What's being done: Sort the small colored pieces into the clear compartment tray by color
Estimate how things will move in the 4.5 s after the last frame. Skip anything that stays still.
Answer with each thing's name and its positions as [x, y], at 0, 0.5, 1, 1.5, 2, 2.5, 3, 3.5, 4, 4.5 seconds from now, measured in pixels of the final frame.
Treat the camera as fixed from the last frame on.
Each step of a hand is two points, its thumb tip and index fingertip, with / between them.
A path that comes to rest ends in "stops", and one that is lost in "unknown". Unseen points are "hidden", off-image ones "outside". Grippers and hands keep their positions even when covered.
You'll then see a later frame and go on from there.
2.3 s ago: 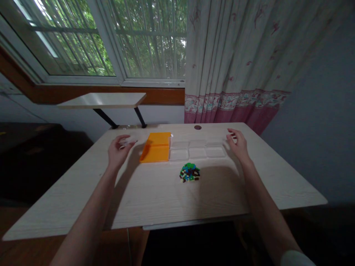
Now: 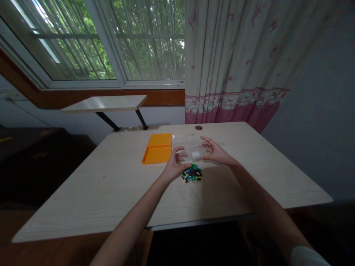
small clear hinged box: [194, 149] [236, 142] [231, 148] stops
left hand: [190, 164]/[183, 150] [174, 162]/[173, 155] [172, 160]/[172, 160] [172, 160]/[173, 160] [172, 161]/[173, 159] [173, 160]/[174, 159] [184, 161]/[185, 155] [192, 158]/[192, 158] [182, 164]/[183, 165] [184, 171]/[190, 164]
right hand: [201, 159]/[200, 138] [243, 145]/[246, 133] [239, 156]/[238, 152] [237, 156]/[237, 154] [227, 156]/[226, 154] [226, 155]/[225, 155] [227, 156]/[227, 156] [226, 156]/[226, 155] [223, 153]/[222, 153] [202, 169]/[194, 166]

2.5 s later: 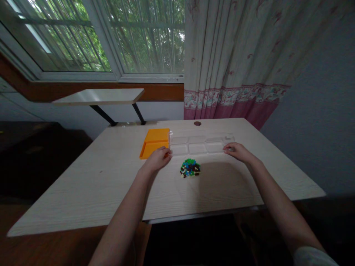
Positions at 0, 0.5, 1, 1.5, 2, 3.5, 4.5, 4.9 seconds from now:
left hand: [171, 156]/[172, 154] [182, 157]/[184, 150] [190, 153]/[190, 154] [180, 160]/[181, 160] [182, 167]/[188, 160] [180, 172]/[179, 172] [184, 178]/[180, 176] [184, 177]/[179, 176]
right hand: [225, 151]/[224, 151] [225, 152]/[225, 151] [224, 151]/[224, 151] [221, 149]/[220, 149] [200, 165]/[192, 162] [203, 168]/[200, 169] [202, 176]/[199, 175] [203, 175]/[201, 175]

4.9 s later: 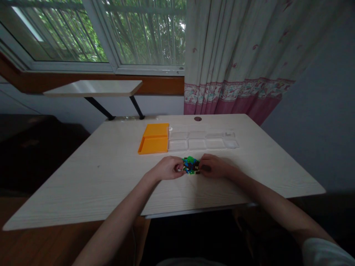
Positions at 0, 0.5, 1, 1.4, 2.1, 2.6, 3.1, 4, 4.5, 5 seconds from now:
small cream piece: hidden hidden [194, 162] [183, 148] [182, 147] [163, 141] [158, 141] [158, 144] stops
small dark brown piece: hidden hidden hidden hidden hidden hidden hidden hidden [195, 163] [188, 139]
left hand: [183, 172]/[179, 171] [192, 165]/[192, 164] [192, 163]/[193, 162] [180, 151]/[181, 150] [179, 150]/[180, 149] [162, 142]/[160, 143] [159, 141]/[158, 141] [191, 169]/[191, 167] [191, 166]/[192, 164] [184, 142]/[185, 140]
right hand: [203, 171]/[201, 171] [199, 163]/[199, 163] [198, 163]/[198, 162] [198, 169]/[196, 169] [197, 171]/[195, 169] [197, 170]/[195, 169] [197, 170]/[195, 170] [197, 167]/[195, 167] [198, 164]/[195, 164] [199, 160]/[194, 157]

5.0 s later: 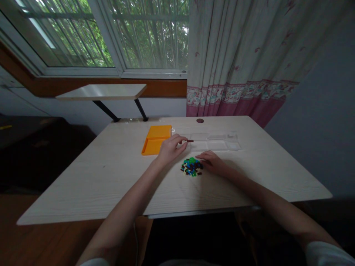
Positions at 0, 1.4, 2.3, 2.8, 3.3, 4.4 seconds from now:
small dark brown piece: [190, 141] hidden [177, 148] stops
small light blue piece: hidden hidden [200, 160] [204, 141] [205, 143] [203, 146]
left hand: [186, 144]/[187, 142] [187, 151]/[187, 152] [197, 164]/[198, 162] [188, 155]/[188, 156] [189, 157]/[189, 157] [190, 158]/[190, 158]
right hand: [201, 162]/[196, 159] [203, 161]/[202, 162] [201, 162]/[200, 161] [207, 144]/[206, 142] [207, 145]/[206, 143] [200, 162]/[199, 163]

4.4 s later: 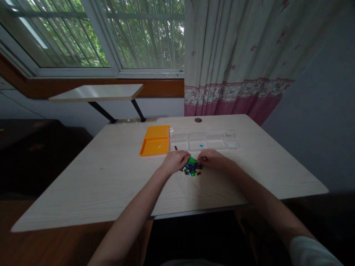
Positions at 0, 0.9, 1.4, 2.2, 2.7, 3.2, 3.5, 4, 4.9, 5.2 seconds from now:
small green piece: hidden [193, 154] [206, 139] [207, 140] [215, 143] stops
left hand: [189, 158]/[189, 158] [190, 157]/[189, 155] [190, 156]/[189, 156] [188, 155]/[188, 156] [184, 156]/[183, 157] [179, 159]/[181, 158] [181, 165]/[180, 163] [187, 166]/[182, 164] [182, 164]/[183, 164] [183, 163]/[184, 165]
right hand: [199, 162]/[198, 162] [195, 158]/[194, 153] [209, 142]/[207, 139] [211, 142]/[209, 139] [219, 142]/[217, 141] [204, 156]/[202, 156] [198, 164]/[194, 161] [197, 165]/[192, 164] [194, 166]/[191, 164] [194, 166]/[191, 165]

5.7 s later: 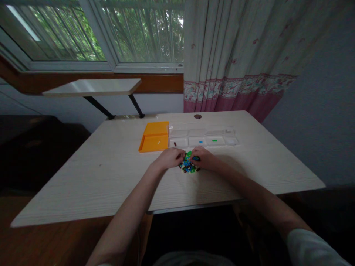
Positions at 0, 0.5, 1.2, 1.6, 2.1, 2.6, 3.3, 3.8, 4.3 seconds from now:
small yellow piece: hidden [190, 153] [198, 144] [208, 137] [206, 137] [230, 138] hidden hidden hidden
left hand: [181, 158]/[183, 160] [190, 157]/[188, 158] [187, 153]/[187, 151] [184, 152]/[185, 153] [184, 152]/[184, 153] [183, 151]/[183, 152] [182, 152]/[186, 150] [184, 155]/[190, 153] [186, 156]/[191, 156]
right hand: [192, 160]/[191, 161] [192, 155]/[191, 155] [200, 145]/[199, 144] [210, 138]/[209, 137] [209, 139]/[207, 139] [231, 138]/[232, 138] [205, 147]/[203, 147] [195, 157]/[190, 156] [194, 158]/[192, 158]

